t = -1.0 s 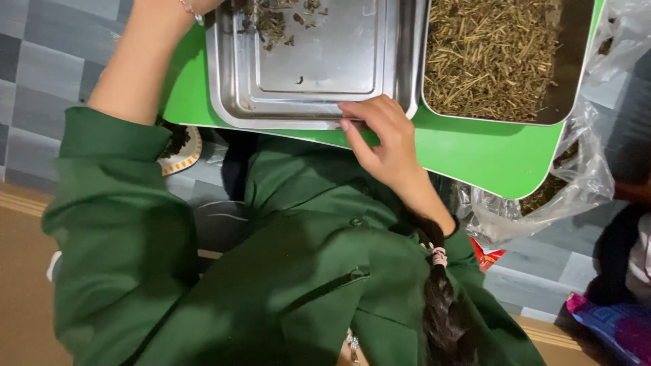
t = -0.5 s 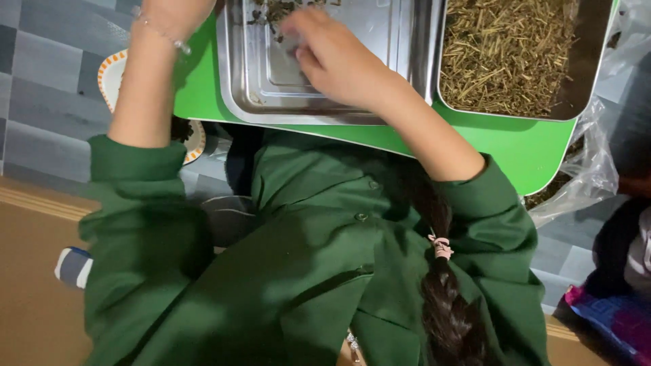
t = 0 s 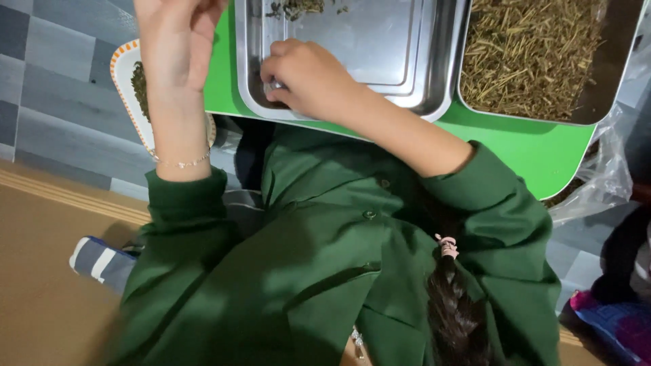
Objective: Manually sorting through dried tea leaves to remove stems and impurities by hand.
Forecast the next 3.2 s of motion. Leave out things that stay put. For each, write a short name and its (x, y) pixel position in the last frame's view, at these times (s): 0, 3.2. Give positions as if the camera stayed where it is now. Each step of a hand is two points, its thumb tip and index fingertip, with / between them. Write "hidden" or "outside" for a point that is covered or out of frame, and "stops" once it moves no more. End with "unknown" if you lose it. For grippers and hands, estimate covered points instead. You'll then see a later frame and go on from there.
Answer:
right hand: (273, 99)/(271, 87) outside

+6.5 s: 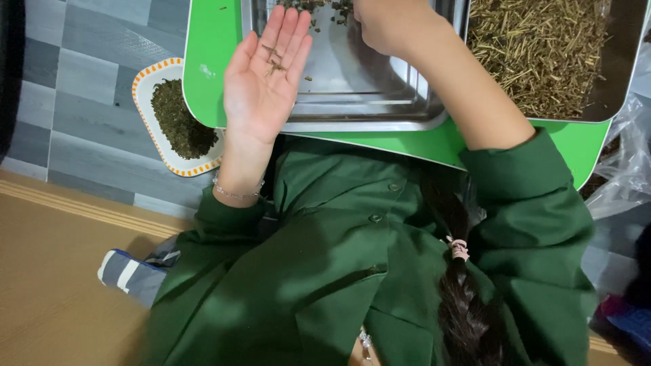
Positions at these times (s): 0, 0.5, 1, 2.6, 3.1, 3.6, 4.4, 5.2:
small bunch of tea stems: (274, 61) (305, 75) (276, 66) (293, 71) (287, 73) (287, 73) (309, 93) hidden
left hand: (253, 36)/(282, 14) (285, 48)/(317, 38) (254, 39)/(287, 17) (275, 44)/(303, 31) (271, 45)/(303, 27) (272, 46)/(300, 29) (294, 63)/(319, 53) unknown
right hand: (378, 17)/(373, 24) (316, 40)/(306, 46) (361, 4)/(348, 15) (299, 24)/(292, 9) outside/(364, 4) (363, 1)/(368, 6) (326, 87)/(325, 76) (611, 184)/(620, 190)

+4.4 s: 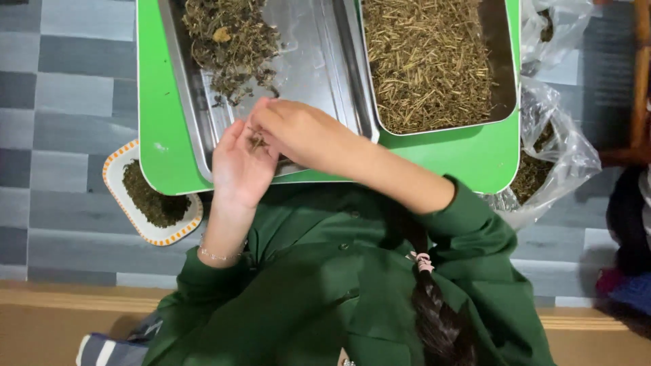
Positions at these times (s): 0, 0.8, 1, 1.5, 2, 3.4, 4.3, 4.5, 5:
right hand: (266, 134)/(261, 126) (515, 171)/(520, 175) (540, 188)/(530, 173) (355, 125)/(352, 108) (288, 41)/(296, 52) (312, 47)/(299, 44) (304, 84)/(300, 83) (298, 85)/(293, 86) (276, 75)/(270, 72)

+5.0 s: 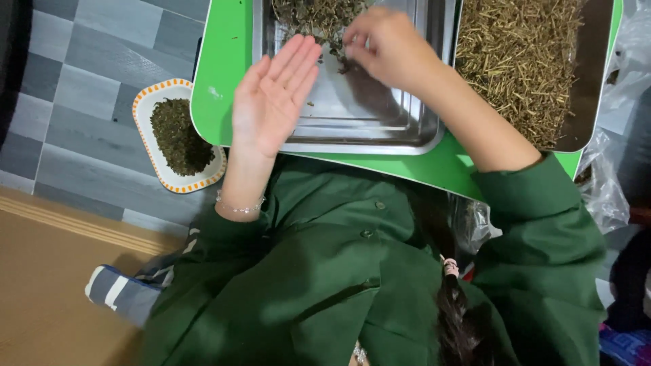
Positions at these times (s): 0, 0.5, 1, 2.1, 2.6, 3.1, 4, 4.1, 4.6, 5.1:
small bunch of tea stems: hidden hidden hidden (291, 82) (290, 85) (290, 88) (306, 97) (301, 96) (276, 84) (277, 85)
left hand: (270, 55)/(301, 38) (269, 53)/(307, 44) (305, 74)/(328, 58) (284, 54)/(314, 46) (305, 68)/(316, 44) (288, 55)/(309, 40) (292, 63)/(314, 61) (288, 61)/(318, 52) (259, 53)/(290, 35) (260, 53)/(292, 35)
right hand: (351, 46)/(347, 42) (362, 47)/(352, 44) (359, 44)/(355, 45) (375, 37)/(375, 40) (384, 26)/(384, 34) (374, 36)/(371, 41) (308, 75)/(303, 77) (317, 48)/(314, 52) (350, 50)/(349, 49) (338, 70)/(334, 67)

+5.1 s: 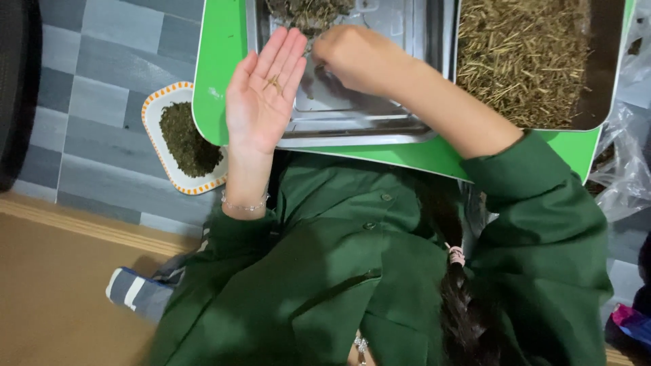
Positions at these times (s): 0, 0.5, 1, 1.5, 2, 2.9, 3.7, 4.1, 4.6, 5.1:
small bunch of tea stems: (273, 84) (277, 88) (358, 90) (450, 93) hidden hidden hidden hidden hidden hidden
left hand: (253, 55)/(284, 34) (257, 63)/(279, 41) (313, 71)/(336, 45) (447, 50)/(486, 41) (597, 31)/(623, 15) (202, 29)/(230, 1) (196, 56)/(228, 23) (222, 50)/(253, 26) (232, 45)/(256, 27) (257, 43)/(266, 33)
right hand: (334, 66)/(329, 63) (326, 72)/(321, 68) (326, 101)/(329, 102) (381, 179)/(369, 169) (411, 202)/(405, 182) (387, 76)/(370, 57) (339, 29)/(340, 31) (340, 34)/(340, 41) (330, 35)/(344, 33) (329, 31)/(332, 34)

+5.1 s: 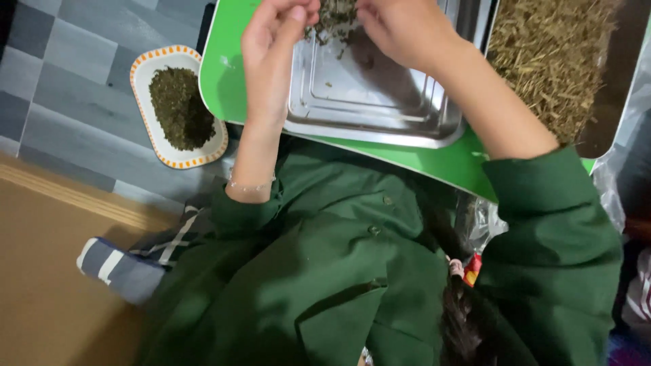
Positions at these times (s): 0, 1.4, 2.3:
left hand: (298, 9)/outside (377, 56)/(377, 45) (322, 46)/(344, 46)
right hand: (365, 12)/(367, 17) (400, 64)/(394, 71) (542, 92)/(545, 85)

